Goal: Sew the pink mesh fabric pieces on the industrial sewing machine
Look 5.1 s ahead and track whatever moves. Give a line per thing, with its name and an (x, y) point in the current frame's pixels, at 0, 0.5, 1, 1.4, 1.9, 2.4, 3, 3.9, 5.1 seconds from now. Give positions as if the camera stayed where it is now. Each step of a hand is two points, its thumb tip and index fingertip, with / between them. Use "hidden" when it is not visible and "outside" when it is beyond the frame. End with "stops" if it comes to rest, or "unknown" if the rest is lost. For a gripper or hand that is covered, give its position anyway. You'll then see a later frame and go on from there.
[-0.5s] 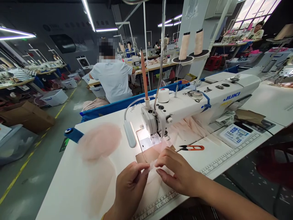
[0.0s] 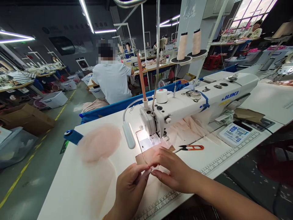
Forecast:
pink mesh fabric piece: (152, 185) (153, 183) (152, 182) (155, 185) (160, 183) (163, 188) (155, 179) stops
left hand: (146, 170)/(149, 168) (146, 170)/(150, 169) (146, 170)/(148, 169) (148, 171)/(149, 170) (149, 174)/(149, 174) (161, 184)/(154, 181) (153, 160)/(151, 165) (152, 164)/(152, 166) (152, 166)/(154, 165)
right hand: (153, 170)/(151, 170) (156, 168)/(156, 171) (157, 183)/(160, 183) (153, 170)/(157, 170) unknown

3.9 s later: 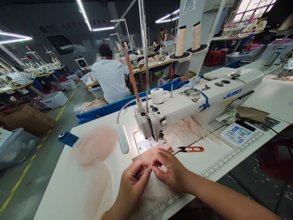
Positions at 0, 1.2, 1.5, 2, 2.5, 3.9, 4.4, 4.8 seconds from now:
pink mesh fabric piece: (154, 183) (154, 185) (153, 184) (155, 187) (156, 173) (156, 165) (156, 165) (155, 159)
left hand: (150, 168)/(151, 170) (150, 170)/(153, 169) (150, 168)/(151, 172) (152, 171)/(150, 177) (147, 158)/(145, 164) (147, 160)/(155, 159) (145, 160)/(153, 156) (145, 155)/(152, 153)
right hand: (154, 167)/(155, 169) (155, 167)/(155, 170) (153, 166)/(156, 169) (153, 171)/(155, 173) (153, 153)/(154, 158) (160, 153)/(158, 157) (161, 151)/(157, 155) (160, 149)/(154, 151)

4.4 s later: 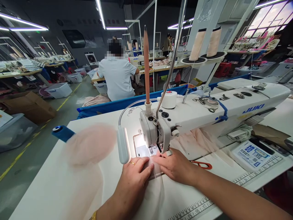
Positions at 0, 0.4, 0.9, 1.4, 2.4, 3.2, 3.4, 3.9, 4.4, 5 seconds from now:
pink mesh fabric piece: (156, 177) (155, 170) (155, 167) (155, 166) (151, 154) (156, 166) (156, 166) (156, 163) (153, 162) (151, 159)
left hand: (144, 169)/(153, 166) (144, 164)/(153, 162) (144, 162)/(153, 160) (155, 182)/(153, 169) (143, 158)/(148, 164) (147, 173)/(152, 184) (144, 172)/(150, 181) (143, 170)/(149, 177) (141, 172)/(147, 178) (141, 166)/(147, 172)
right hand: (162, 162)/(158, 165) (161, 159)/(155, 159) (162, 156)/(155, 157) (163, 161)/(159, 162) (159, 153)/(165, 163) (171, 167)/(172, 172) (169, 165)/(170, 170) (166, 159)/(161, 161) (165, 162)/(158, 163) (166, 161)/(157, 160)

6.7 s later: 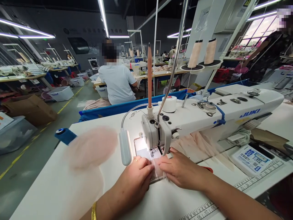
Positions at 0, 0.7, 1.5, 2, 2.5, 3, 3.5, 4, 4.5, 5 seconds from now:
pink mesh fabric piece: (157, 169) (156, 165) (153, 159) stops
left hand: (149, 171)/(155, 175) (148, 170)/(156, 171) (150, 162)/(152, 163) (149, 162)/(150, 168) (149, 161)/(148, 170) (146, 162)/(149, 161) (148, 161)/(151, 165) (150, 159)/(150, 167) (149, 162)/(151, 169) (148, 162)/(150, 167)
right hand: (167, 170)/(167, 175) (158, 180)/(163, 172) (158, 160)/(161, 170) (158, 159)/(161, 168) (158, 157)/(158, 165) (158, 159)/(157, 166) stops

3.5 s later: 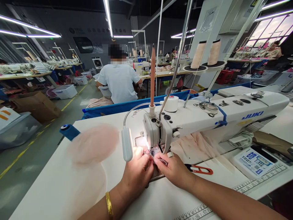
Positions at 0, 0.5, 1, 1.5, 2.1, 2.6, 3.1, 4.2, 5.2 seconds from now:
orange thread snips: (200, 170) (200, 170) (200, 170) (200, 170) (200, 170) (200, 170) (193, 169) hidden hidden
right hand: (157, 158)/(156, 165) (157, 158)/(157, 165) (158, 160)/(158, 166) (157, 160)/(157, 166) (157, 159)/(158, 166) (156, 160)/(158, 167) (191, 167)/(191, 171) (159, 164)/(159, 174) (158, 161)/(163, 172)

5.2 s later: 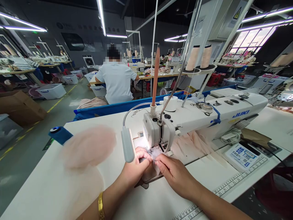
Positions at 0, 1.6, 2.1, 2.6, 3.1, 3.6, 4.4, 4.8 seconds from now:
orange thread snips: hidden (166, 166) (165, 166) (166, 166) (166, 166) (167, 165) (195, 154) (195, 154)
right hand: (158, 161)/(163, 171) (157, 162)/(162, 170) (156, 162)/(161, 170) (156, 164)/(161, 170) (157, 164)/(162, 171) (159, 163)/(164, 171) (159, 159)/(158, 165) (160, 157)/(156, 162)

